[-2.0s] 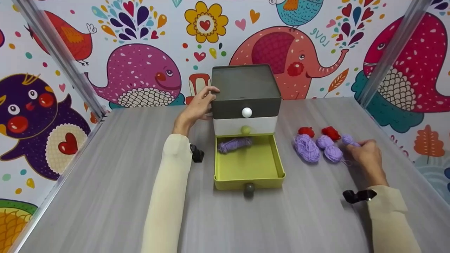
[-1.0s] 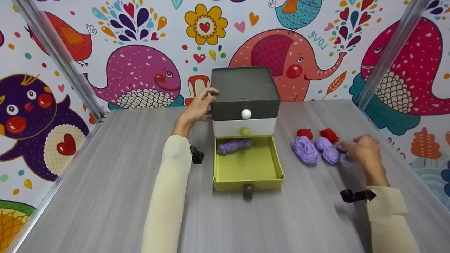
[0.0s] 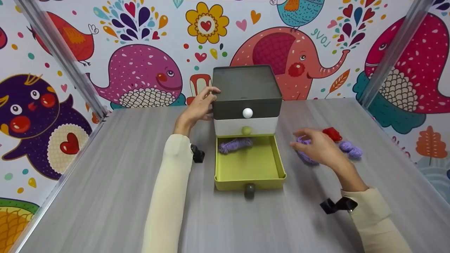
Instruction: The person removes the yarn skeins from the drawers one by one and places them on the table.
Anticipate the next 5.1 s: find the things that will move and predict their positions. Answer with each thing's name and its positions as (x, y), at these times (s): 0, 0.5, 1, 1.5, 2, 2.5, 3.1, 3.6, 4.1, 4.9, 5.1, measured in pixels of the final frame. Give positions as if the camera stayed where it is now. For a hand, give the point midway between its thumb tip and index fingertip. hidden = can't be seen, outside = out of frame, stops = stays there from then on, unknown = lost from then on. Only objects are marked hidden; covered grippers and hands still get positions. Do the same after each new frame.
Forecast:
long purple yarn skein: (236, 145) (236, 145) (236, 145) (236, 145) (236, 145) (234, 146) (238, 160) (240, 156) (248, 152) (277, 149) (287, 149)
right hand: (290, 142) (263, 145) (246, 148) (241, 151) (237, 153) (237, 152) (247, 165) (245, 162) (251, 159) (278, 155) (287, 155)

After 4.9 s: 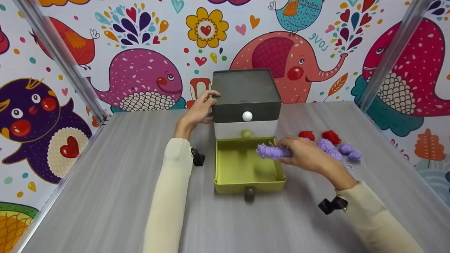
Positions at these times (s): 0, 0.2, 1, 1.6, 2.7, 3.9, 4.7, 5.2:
long purple yarn skein: (277, 152) (286, 152) (332, 144) (362, 145) (374, 151) (377, 155) stops
right hand: (277, 158) (286, 158) (334, 151) (364, 151) (374, 157) (328, 147) (296, 163) (278, 177)

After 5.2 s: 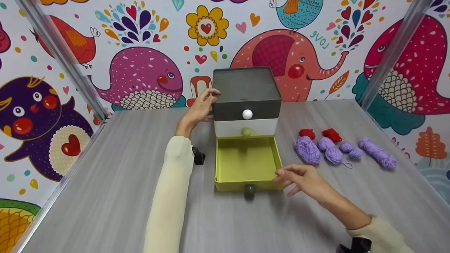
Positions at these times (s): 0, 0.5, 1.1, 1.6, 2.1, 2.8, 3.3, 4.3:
green drawer with dark knob: (249, 165) (249, 165) (249, 165) (249, 165) (249, 165) (249, 156) (248, 151) (246, 144)
right hand: (277, 175) (262, 191) (253, 197) (247, 198) (245, 197) (245, 183) (244, 174) (242, 158)

